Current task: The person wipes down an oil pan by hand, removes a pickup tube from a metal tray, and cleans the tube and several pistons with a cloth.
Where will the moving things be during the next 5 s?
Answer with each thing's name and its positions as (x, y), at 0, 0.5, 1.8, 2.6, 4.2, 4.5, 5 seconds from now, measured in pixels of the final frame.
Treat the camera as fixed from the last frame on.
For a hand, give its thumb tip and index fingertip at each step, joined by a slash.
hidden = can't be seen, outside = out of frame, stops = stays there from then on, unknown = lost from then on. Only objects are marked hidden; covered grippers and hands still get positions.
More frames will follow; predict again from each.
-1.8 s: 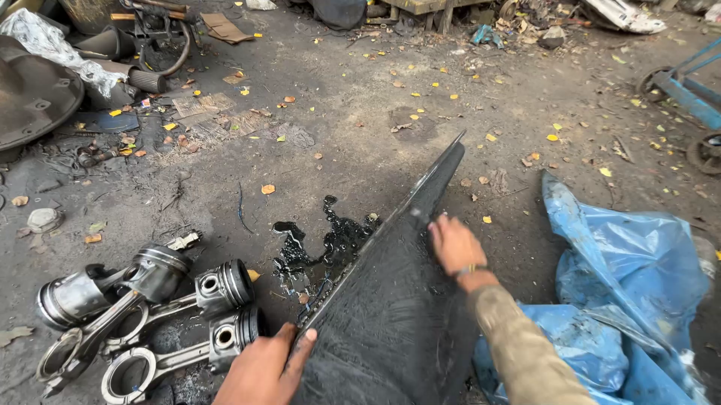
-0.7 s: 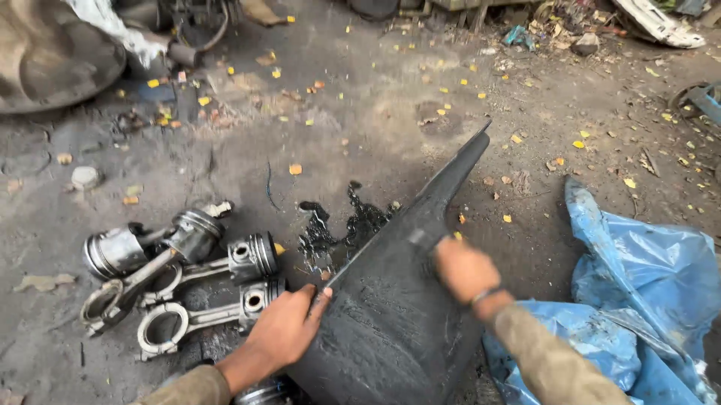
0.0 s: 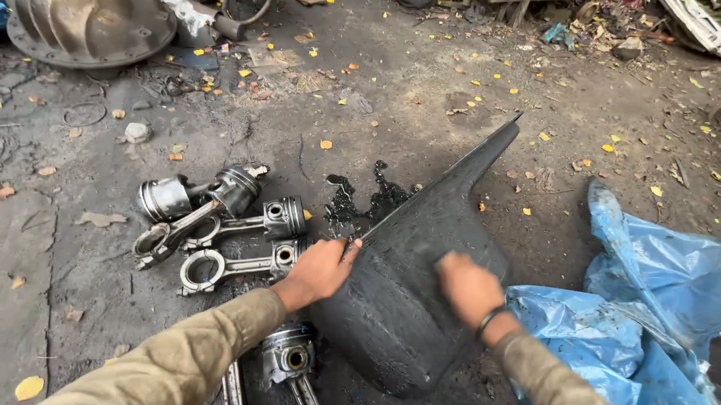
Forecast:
black metal oil pan: (411, 270) (415, 276) (443, 273) (449, 270) hidden (526, 277) (553, 283)
small metal scraper tool: (434, 259) (401, 288) (475, 321) (517, 303) (608, 324) (589, 257) (608, 274)
right hand: (442, 273)/(447, 270) (420, 296)/(427, 290) (485, 330)/(489, 334) (504, 321)/(499, 329) (611, 322)/(588, 342) (572, 267)/(602, 277) (589, 281)/(621, 287)

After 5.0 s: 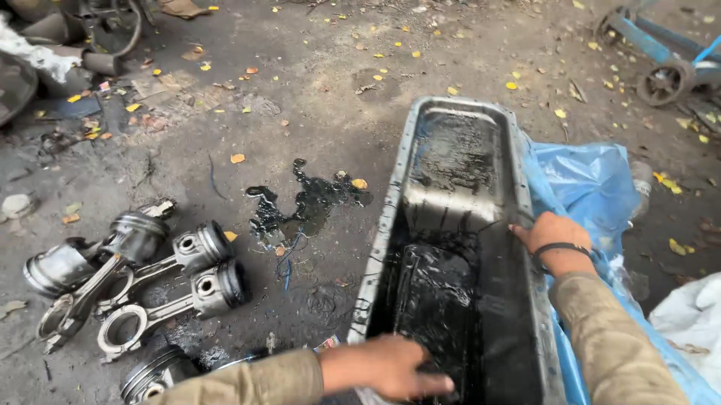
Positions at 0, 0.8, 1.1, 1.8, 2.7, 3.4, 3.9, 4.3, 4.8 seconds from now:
black metal oil pan: (456, 253) (527, 241) (525, 253) (473, 249) (393, 233) stops
oil pickup tube with strainer: (411, 298) (415, 306) (435, 324) (434, 258) (246, 317) (224, 344) (235, 341) (242, 337) (248, 331)
small metal scraper tool: (524, 217) (525, 216) (527, 219) hidden (430, 180) (259, 289) (249, 298) (263, 305) (258, 302)
left hand: (436, 388)/(406, 368) (436, 296)/(417, 258) (474, 312)/(468, 293) (468, 282)/(458, 242) (269, 327)/(258, 296) (233, 355)/(229, 300) (244, 329)/(242, 303) (252, 326)/(249, 300) (258, 328)/(255, 298)
right hand: (509, 228)/(539, 225) (527, 226)/(547, 229) (525, 229)/(545, 231) (516, 213)/(540, 210) (427, 191)/(446, 186) (257, 304)/(268, 287) (258, 314)/(275, 293) (274, 324)/(288, 304) (265, 313)/(278, 293)

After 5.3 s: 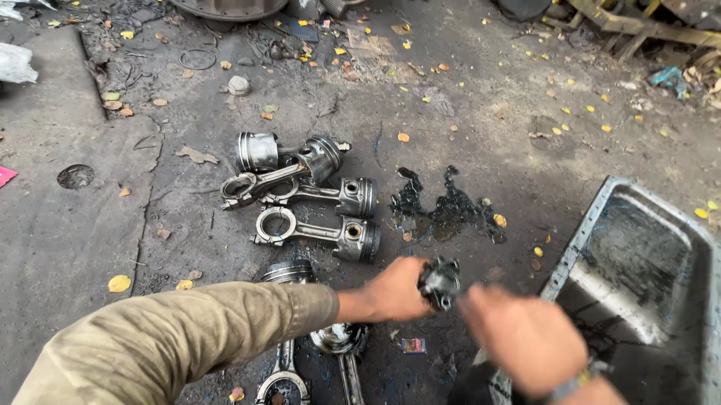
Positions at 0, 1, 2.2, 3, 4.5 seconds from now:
oil pickup tube with strainer: (400, 301) (398, 299) (385, 285) (383, 283) (374, 301)
small metal scraper tool: (460, 295) (461, 260) (454, 265) (464, 278) (465, 244)
left hand: (437, 305)/(434, 294) (434, 294)/(428, 283) (424, 267)/(419, 253) (419, 261)/(415, 246) (421, 280)/(409, 251)
right hand: (467, 296)/(485, 293) (469, 272)/(486, 272) (466, 291)/(470, 281) (471, 301)/(470, 286) (453, 255)/(456, 254)

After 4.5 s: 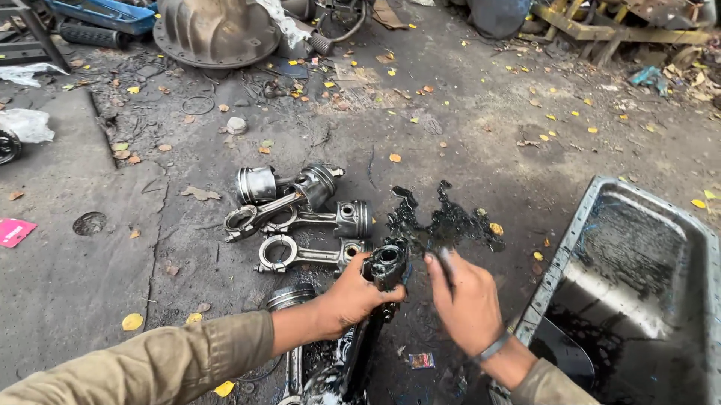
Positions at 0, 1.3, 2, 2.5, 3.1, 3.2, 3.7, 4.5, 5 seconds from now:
oil pickup tube with strainer: (363, 321) (359, 342) (343, 336) (339, 334) (333, 325) (334, 329) (331, 339) (286, 301) (274, 316)
small metal scraper tool: (440, 259) (407, 303) (396, 321) (390, 330) (371, 343) (396, 307) (398, 283) (439, 332) (424, 280)
left hand: (405, 297)/(394, 269) (389, 351)/(356, 301) (370, 344)/(337, 296) (365, 343)/(329, 293) (366, 342)/(334, 294) (367, 343)/(338, 296) (366, 343)/(330, 289) (336, 297)/(331, 253) (334, 297)/(320, 252)
right hand: (430, 270)/(433, 268) (402, 304)/(405, 305) (390, 328)/(398, 322) (391, 328)/(400, 318) (382, 335)/(388, 327) (384, 325)/(392, 317) (388, 301)/(383, 301) (429, 357)/(429, 351) (425, 290)/(431, 283)

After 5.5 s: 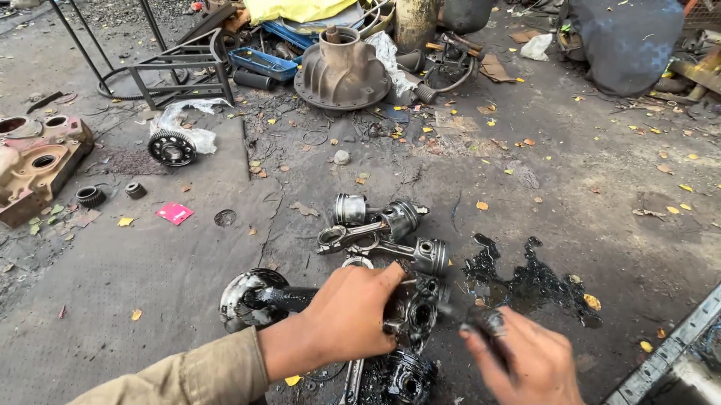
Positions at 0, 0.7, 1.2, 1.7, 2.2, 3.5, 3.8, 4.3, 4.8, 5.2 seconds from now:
oil pickup tube with strainer: (321, 304) (306, 278) (295, 284) (303, 291) (298, 287) (316, 306) (319, 308) (318, 300) (318, 308) (318, 309)
small metal scraper tool: (473, 326) (449, 341) (453, 373) (448, 383) (430, 365) (460, 362) (457, 353) (457, 362) (454, 345) (457, 341)
left hand: (399, 328)/(402, 281) (393, 313)/(398, 282) (394, 320)/(403, 303) (393, 340)/(399, 328) (391, 334)/(395, 326) (385, 349)/(406, 320) (388, 351)/(409, 320) (388, 353)/(410, 319) (395, 337)/(406, 303) (399, 336)/(409, 302)
right hand: (468, 336)/(477, 319) (454, 350)/(466, 354) (458, 357)/(457, 378) (454, 398)/(458, 397) (445, 387)/(445, 361) (463, 377)/(477, 369) (471, 366)/(482, 353) (460, 373)/(471, 376) (444, 353)/(451, 333) (453, 349)/(459, 327)

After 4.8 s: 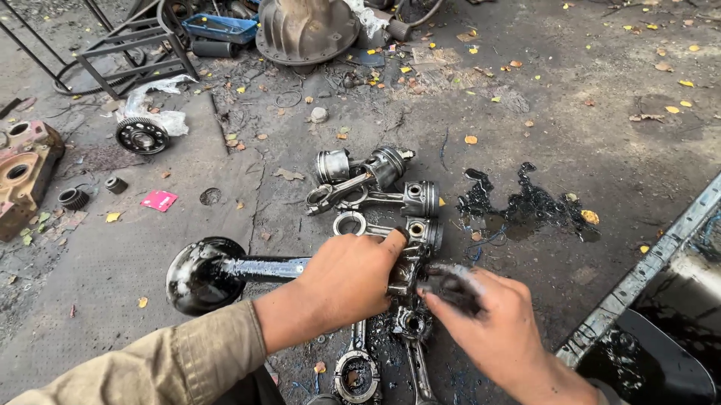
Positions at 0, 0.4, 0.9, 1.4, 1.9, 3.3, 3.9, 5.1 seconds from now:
oil pickup tube with strainer: (293, 270) (293, 271) (297, 268) (310, 260) (321, 259) (312, 247) (324, 266) (329, 269)
small metal scraper tool: (439, 287) (441, 283) (444, 293) (479, 270) (456, 270) (470, 264) (453, 276) (484, 230)
left hand: (378, 288)/(386, 252) (383, 286)/(389, 250) (388, 279)/(393, 251) (375, 280)/(376, 237) (386, 285)/(392, 246) (390, 284)/(396, 246) (396, 302)/(413, 265) (388, 355)/(412, 321)
right hand: (430, 297)/(436, 275) (438, 292)/(443, 269) (448, 295)/(454, 277) (484, 283)/(501, 275) (485, 309)/(479, 276) (464, 276)/(468, 263) (456, 290)/(472, 281) (470, 252)/(488, 254)

